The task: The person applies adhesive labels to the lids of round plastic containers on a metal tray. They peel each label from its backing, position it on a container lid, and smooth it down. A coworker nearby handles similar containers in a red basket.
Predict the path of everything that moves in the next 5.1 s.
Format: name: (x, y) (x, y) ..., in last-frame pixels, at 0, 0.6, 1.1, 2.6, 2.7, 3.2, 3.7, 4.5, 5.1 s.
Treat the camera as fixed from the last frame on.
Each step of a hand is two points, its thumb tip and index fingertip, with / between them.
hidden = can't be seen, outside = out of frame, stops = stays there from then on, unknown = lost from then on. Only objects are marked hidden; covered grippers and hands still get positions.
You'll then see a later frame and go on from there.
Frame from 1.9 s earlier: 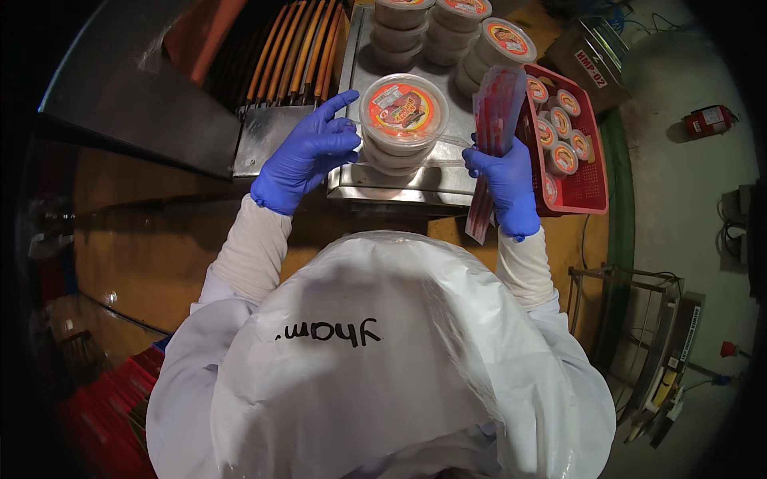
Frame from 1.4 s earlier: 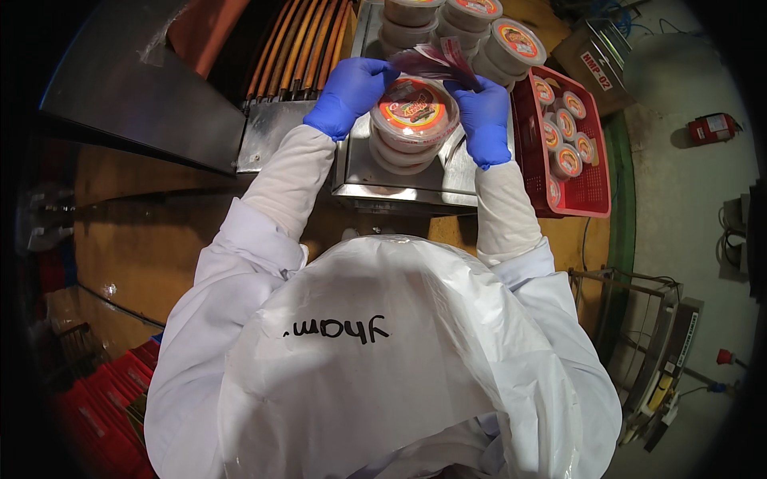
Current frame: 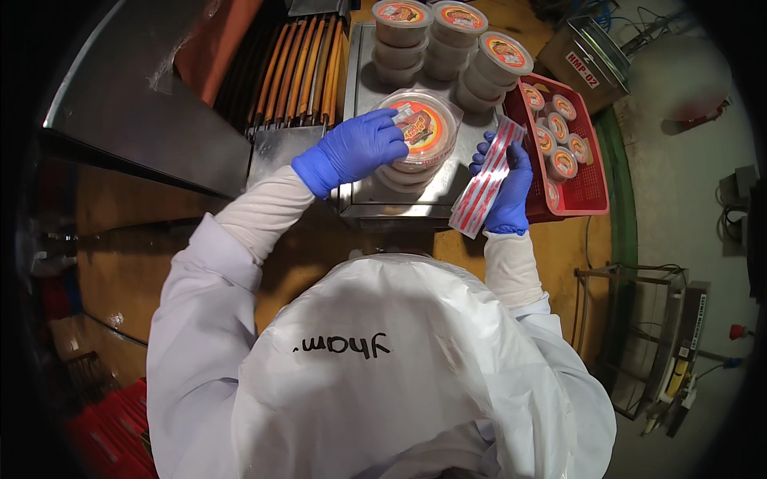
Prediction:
bundle of red-printed clear seal bands: (489, 177) (460, 163) (481, 160) (486, 158) (482, 158) (490, 170) (486, 123) (458, 156) (594, 87)
round plastic tub with orange label: (416, 128) (304, 81) (282, 84) hidden hidden hidden hidden hidden hidden
round plastic tub with orange label: (409, 171) (409, 171) (409, 171) (418, 148) (412, 148) (288, 75) (287, 72) hidden hidden
round plastic tub with orange label: (405, 186) (405, 186) (405, 186) (405, 186) (405, 186) (405, 186) (453, 170) hidden hidden
round plastic tub with orange label: (505, 55) (505, 55) (505, 55) (505, 55) (505, 55) (505, 55) (505, 55) (443, 69) (490, 85)
round plastic tub with orange label: (491, 77) (491, 77) (491, 77) (491, 77) (491, 77) (491, 77) (491, 77) (459, 106) (484, 129)
round plastic tub with orange label: (481, 92) (481, 92) (481, 92) (481, 92) (481, 92) (481, 92) (481, 92) (455, 128) (468, 152)
round plastic tub with orange label: (473, 104) (473, 104) (473, 104) (473, 104) (473, 104) (473, 104) (473, 104) (453, 146) (455, 171)
left hand: (386, 154)/(395, 142) (340, 95)/(337, 68) (384, 165)/(386, 145) (411, 164)/(412, 144) (400, 177)/(403, 160) (292, 97)/(289, 81) (404, 154)/(400, 145) (444, 43)/(441, 37) (531, 68)/(501, 27)
right hand: (514, 141)/(490, 136) (454, 138)/(456, 134) (463, 171)/(467, 158) (492, 121)/(478, 126) (497, 125)/(477, 128) (502, 143)/(494, 138) (482, 103)/(486, 107) (447, 149)/(450, 144) (585, 65)/(577, 61)

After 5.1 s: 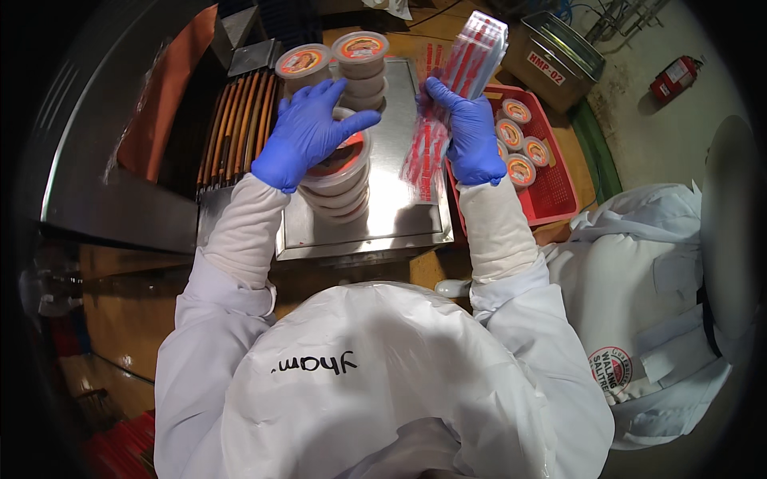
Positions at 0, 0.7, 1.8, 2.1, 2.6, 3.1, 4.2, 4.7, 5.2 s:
bundle of red-printed clear seal bands: (453, 102) (443, 117) (383, 92) (369, 99) (374, 99) (373, 101) (428, 182) (435, 156) (414, 135)
round plastic tub with orange label: (333, 146) (333, 146) (333, 146) (333, 146) (333, 146) (336, 146) (231, 139) (251, 135) (251, 135)
left hand: (366, 113)/(344, 78) (385, 41)/(384, 26) (292, 119)/(296, 111) (311, 117)/(309, 122) (325, 144)/(307, 98) (324, 183)/(321, 168) (237, 154)/(235, 148) (371, 128)/(364, 118) (318, 164)/(318, 140)
right hand: (429, 83)/(428, 79) (451, 65)/(426, 67) (369, 108)/(375, 94) (361, 110)/(366, 104) (365, 110)/(368, 106) (360, 111)/(364, 109) (430, 143)/(419, 139) (419, 132)/(428, 121) (399, 152)/(404, 136)

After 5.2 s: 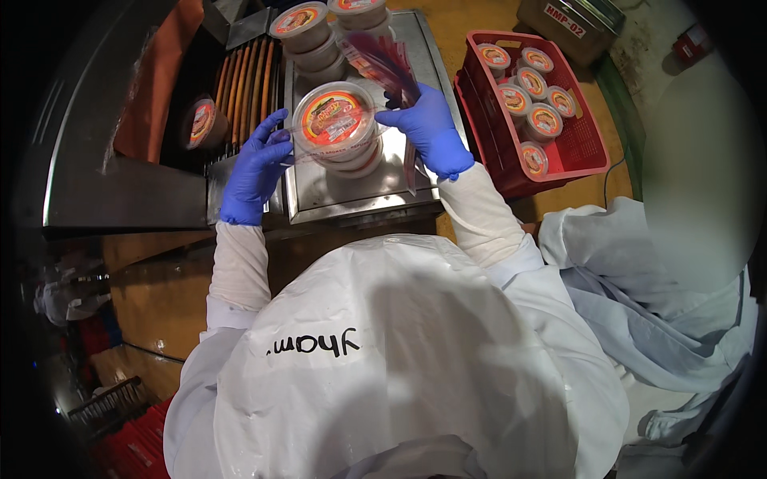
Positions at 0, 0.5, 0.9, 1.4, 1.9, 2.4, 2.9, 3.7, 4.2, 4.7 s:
bundle of red-printed clear seal bands: (398, 90) (353, 71) (359, 67) (353, 86) (401, 147) (418, 160) (394, 136) (365, 125) (400, 150) (373, 163)
round plastic tub with orange label: (334, 120) (334, 120) (334, 120) (316, 143) (217, 118) (177, 182) (177, 182) (177, 182) hidden hidden
round plastic tub with orange label: (348, 157) (348, 157) (348, 157) (348, 157) (348, 157) (348, 157) (348, 157) (348, 157) (236, 143) (173, 178)
left hand: (285, 140)/(288, 111) (308, 91)/(304, 89) (317, 110)/(308, 90) (316, 185)/(313, 162) (220, 138)/(215, 130) (305, 123)/(296, 104) (283, 200)/(299, 161) (308, 136)/(298, 118) (257, 149)/(246, 138) (330, 133)/(323, 119)
right hand: (379, 112)/(387, 92) (352, 88)/(359, 84) (351, 89)/(357, 87) (350, 100)/(357, 103) (410, 112)/(386, 117) (403, 133)/(413, 122) (384, 167)/(388, 141) (351, 113)/(361, 118) (402, 121)/(390, 122) (362, 142)/(367, 133)

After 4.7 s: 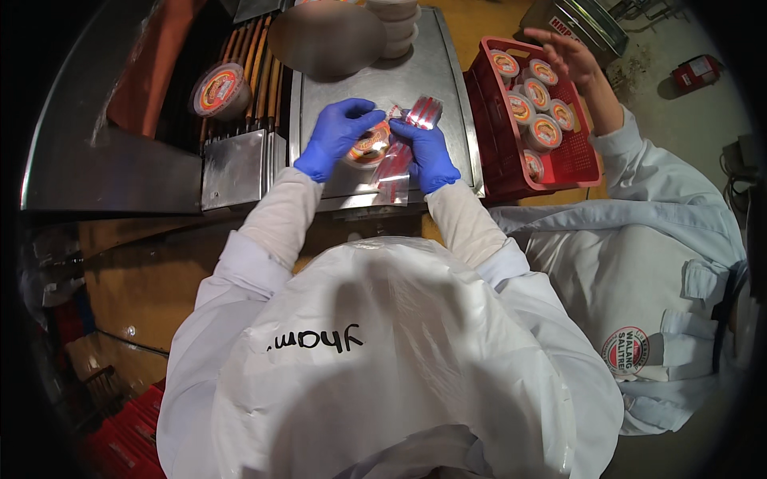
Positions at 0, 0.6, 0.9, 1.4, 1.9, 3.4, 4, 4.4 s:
bundle of red-printed clear seal bands: (405, 146) (401, 111) (379, 101) (419, 110) (404, 59) (454, 98) (403, 71) (411, 70)
round plastic tub with orange label: (367, 143) (367, 143) (367, 143) (352, 134) (208, 94) hidden hidden hidden
left hand: (367, 108)/(356, 96) (331, 130)/(327, 122) (343, 114)/(337, 110) (349, 164)/(350, 149) (219, 117)/(213, 109) (277, 115)/(317, 103) (331, 85)/(330, 80) (348, 73)/(339, 69)
right hand: (397, 124)/(401, 116) (384, 128)/(392, 120) (375, 116)/(383, 113) (415, 83)/(421, 87) (397, 40)/(403, 43) (427, 129)/(434, 104) (390, 85)/(398, 79) (394, 75)/(398, 77)

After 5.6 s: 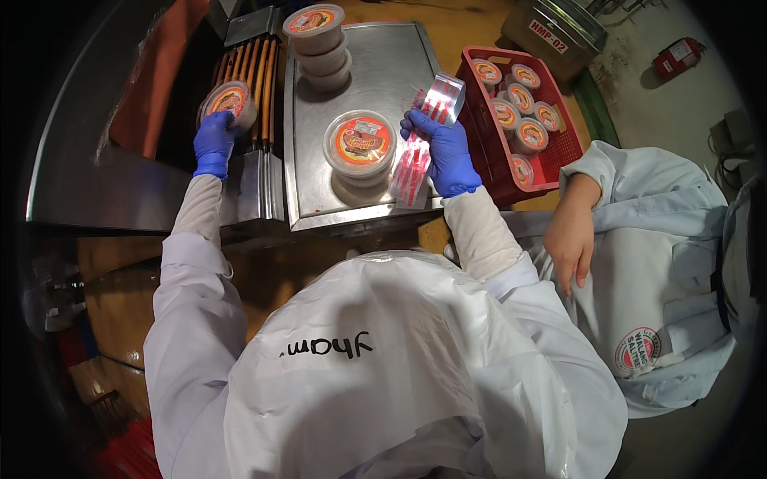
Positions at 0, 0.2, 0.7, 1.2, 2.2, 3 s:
bundle of red-printed clear seal bands: (427, 139) (415, 143) (435, 137) (394, 92) (391, 80) (387, 122)
round plastic tub with orange label: (361, 140) (361, 140) (361, 140) (361, 140) (227, 99) (199, 130)
left hand: (241, 126)/(228, 109) (326, 107)/(309, 74) (336, 148)/(333, 130) (359, 110)/(357, 108) (270, 117)/(254, 92) (342, 144)/(324, 146)
right hand: (417, 112)/(417, 105) (408, 114)/(408, 109) (418, 146)/(424, 136) (389, 108)/(397, 109) (376, 65)/(380, 68) (371, 103)/(363, 104)

